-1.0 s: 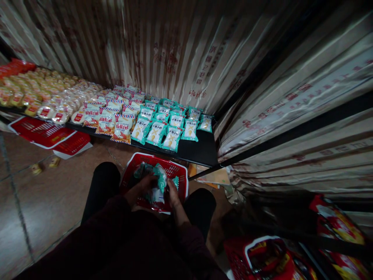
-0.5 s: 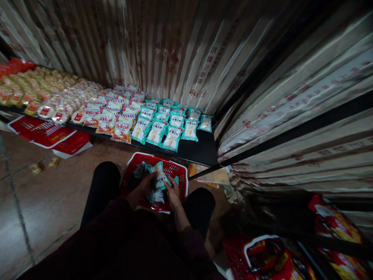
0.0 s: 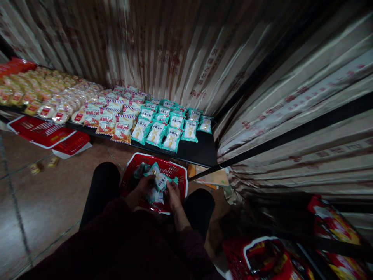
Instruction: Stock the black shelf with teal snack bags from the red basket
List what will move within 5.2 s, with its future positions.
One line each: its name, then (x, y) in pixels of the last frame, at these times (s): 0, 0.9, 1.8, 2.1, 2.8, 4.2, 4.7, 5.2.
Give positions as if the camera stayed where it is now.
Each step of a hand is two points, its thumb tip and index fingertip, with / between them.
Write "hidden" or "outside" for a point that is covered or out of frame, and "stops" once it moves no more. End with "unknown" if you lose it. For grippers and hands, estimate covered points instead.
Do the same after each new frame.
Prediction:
teal snack bag: (160, 180) (159, 181) (165, 183) (165, 182) (166, 176) (175, 178) (176, 178) (177, 174)
left hand: (155, 176)/(155, 176) (150, 170)/(154, 174) (163, 183)/(163, 180) (165, 183)/(164, 180) (167, 180)/(163, 175) (167, 179)/(170, 175) (169, 180)/(171, 175) (171, 180)/(172, 172)
right hand: (167, 182)/(170, 181) (169, 181)/(170, 178) (169, 181)/(170, 177) (171, 180)/(172, 176) (173, 181)/(170, 177) (177, 183)/(176, 177) (177, 182)/(178, 175) (175, 182)/(182, 173)

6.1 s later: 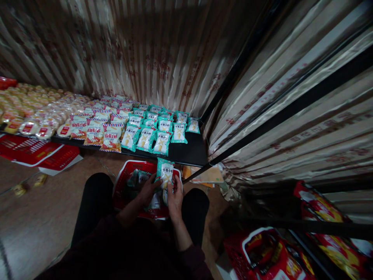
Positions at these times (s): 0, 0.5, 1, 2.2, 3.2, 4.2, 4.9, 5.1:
teal snack bag: (165, 173) (170, 173) (177, 168) (184, 147) (182, 142) stops
left hand: (163, 180)/(163, 173) (166, 178)/(165, 173) (173, 172)/(173, 169) (179, 149)/(179, 148) (181, 147)/(178, 140) (180, 147)/(174, 138) (183, 145)/(176, 136) (183, 144)/(176, 135)

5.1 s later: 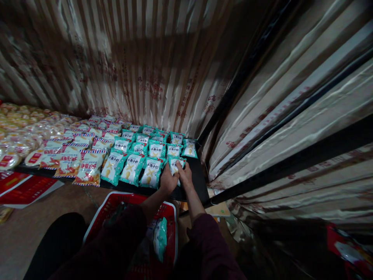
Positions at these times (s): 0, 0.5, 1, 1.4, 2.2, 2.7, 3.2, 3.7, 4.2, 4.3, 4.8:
teal snack bag: (176, 167) (177, 167) (178, 166) (178, 162) (176, 160) stops
left hand: (176, 174)/(168, 162) (176, 173)/(170, 161) (176, 171)/(170, 159) (177, 167)/(171, 155) (175, 166)/(169, 154) (175, 169)/(174, 157) (174, 170)/(175, 159) (174, 168)/(175, 158) (173, 169)/(174, 158) (174, 169)/(174, 158) (177, 166)/(173, 154)
right hand: (178, 163)/(179, 162) (179, 162)/(181, 161) (179, 161)/(182, 159) (180, 157)/(182, 156) (177, 156)/(180, 153) (177, 155)/(180, 153) (177, 160)/(183, 154) (177, 158)/(181, 154) (177, 157)/(182, 153) (179, 156)/(183, 152) (183, 148)/(186, 146)

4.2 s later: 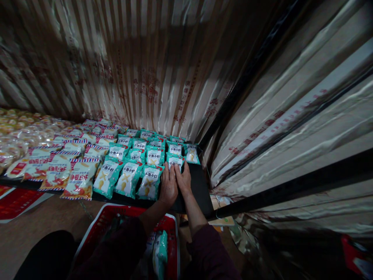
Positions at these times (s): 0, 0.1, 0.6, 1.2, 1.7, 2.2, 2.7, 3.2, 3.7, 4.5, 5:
left hand: (173, 177)/(173, 166) (174, 178)/(173, 166) (177, 175)/(172, 161) (179, 170)/(173, 157) (178, 170)/(174, 157) (179, 170)/(177, 159) (178, 171)/(179, 161) (180, 169)/(182, 161) (184, 184)/(182, 169) (179, 185)/(177, 172) (178, 184)/(176, 170)
right hand: (177, 164)/(182, 160) (179, 163)/(183, 158) (183, 154)/(186, 151) (179, 149)/(181, 147) (177, 150)/(179, 148) (184, 154)/(186, 151) (185, 170)/(186, 166) (181, 168)/(183, 162) (181, 169)/(184, 162) (180, 166)/(181, 162) (178, 167)/(181, 163)

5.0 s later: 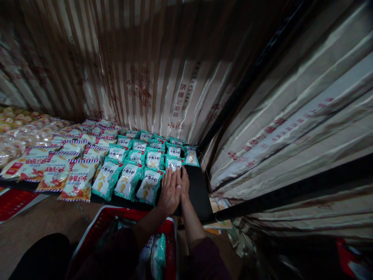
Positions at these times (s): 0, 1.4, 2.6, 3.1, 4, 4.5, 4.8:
teal snack bag: (174, 166) (172, 175) stops
left hand: (178, 187)/(176, 172) (150, 213)/(151, 197) (152, 205)/(153, 191) (152, 204)/(153, 189) (153, 206)/(159, 192) (172, 195)/(177, 181) (171, 191)/(176, 178)
right hand: (179, 170)/(181, 165) (155, 193)/(157, 183) (156, 187)/(155, 177) (173, 183)/(177, 174) (173, 184)/(178, 173) (188, 167)/(183, 164) unknown

